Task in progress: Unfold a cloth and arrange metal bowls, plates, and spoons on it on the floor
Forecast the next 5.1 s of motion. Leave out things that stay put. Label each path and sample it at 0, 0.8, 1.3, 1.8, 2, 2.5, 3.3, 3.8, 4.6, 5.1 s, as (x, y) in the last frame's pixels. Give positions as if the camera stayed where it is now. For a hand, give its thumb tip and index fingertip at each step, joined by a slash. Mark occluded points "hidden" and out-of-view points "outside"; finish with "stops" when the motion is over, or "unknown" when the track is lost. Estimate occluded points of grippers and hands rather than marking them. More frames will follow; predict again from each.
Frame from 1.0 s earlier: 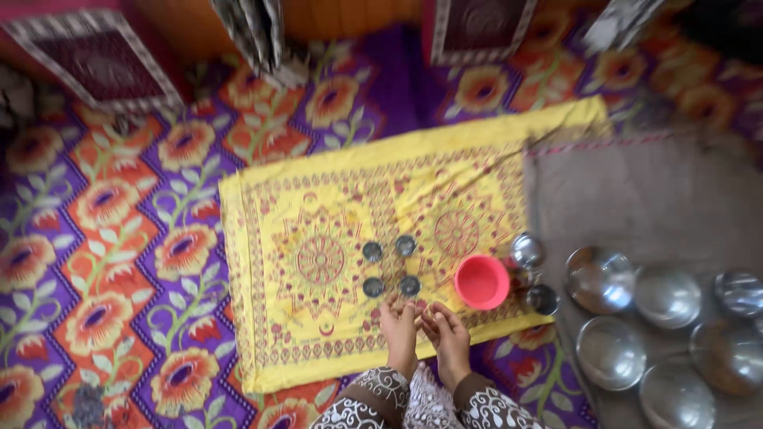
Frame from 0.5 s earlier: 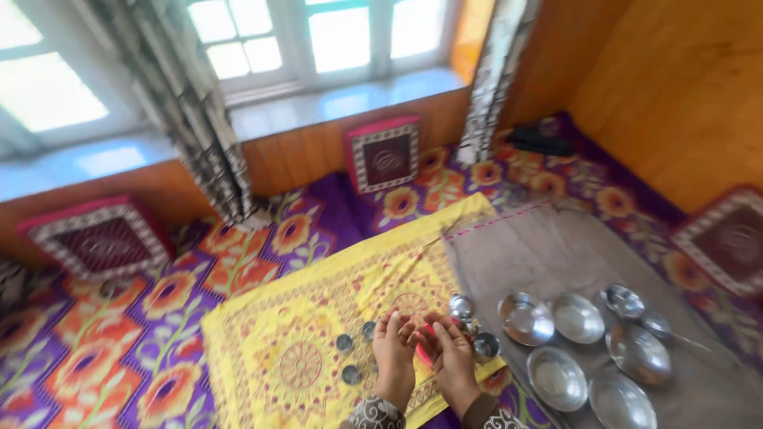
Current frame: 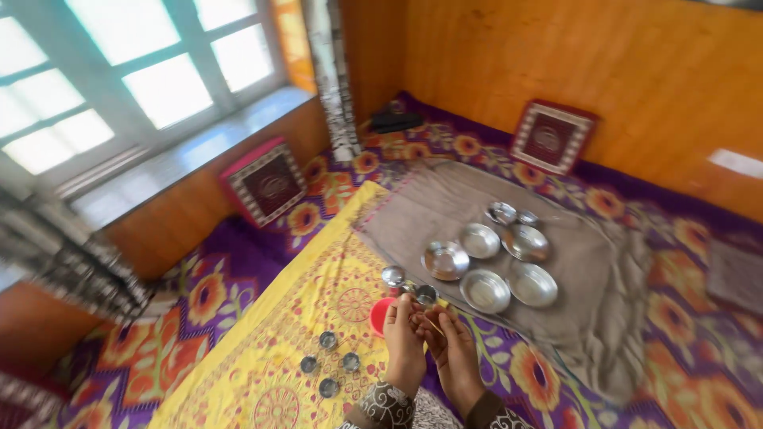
left hand: (404, 297)/(409, 301) outside outside outside outside outside outside outside outside outside
right hand: (444, 319)/(437, 309) outside outside outside outside outside outside outside outside outside/(495, 414)

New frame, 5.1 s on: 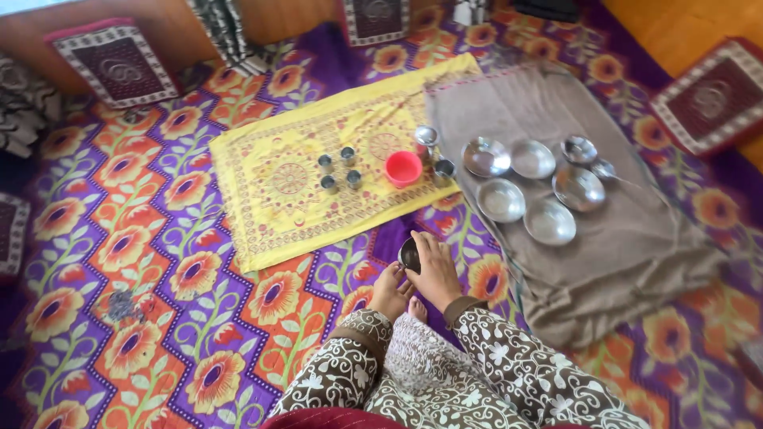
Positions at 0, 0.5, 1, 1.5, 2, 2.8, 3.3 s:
small steel cup: (411, 254) (388, 197) (367, 169) (352, 177) (350, 177) (335, 147) (315, 109)
left hand: (396, 263)/(401, 262) (368, 224)/(373, 222) (344, 190)/(351, 189) (333, 193)/(337, 191) (331, 190)/(332, 189) (336, 126)/(339, 124) (295, 92)/(298, 88)
right hand: (409, 272)/(414, 231) (390, 218)/(389, 183) (369, 188)/(367, 162) (354, 189)/(351, 172) (350, 188)/(349, 169) (351, 115)/(347, 114) (312, 73)/(304, 76)

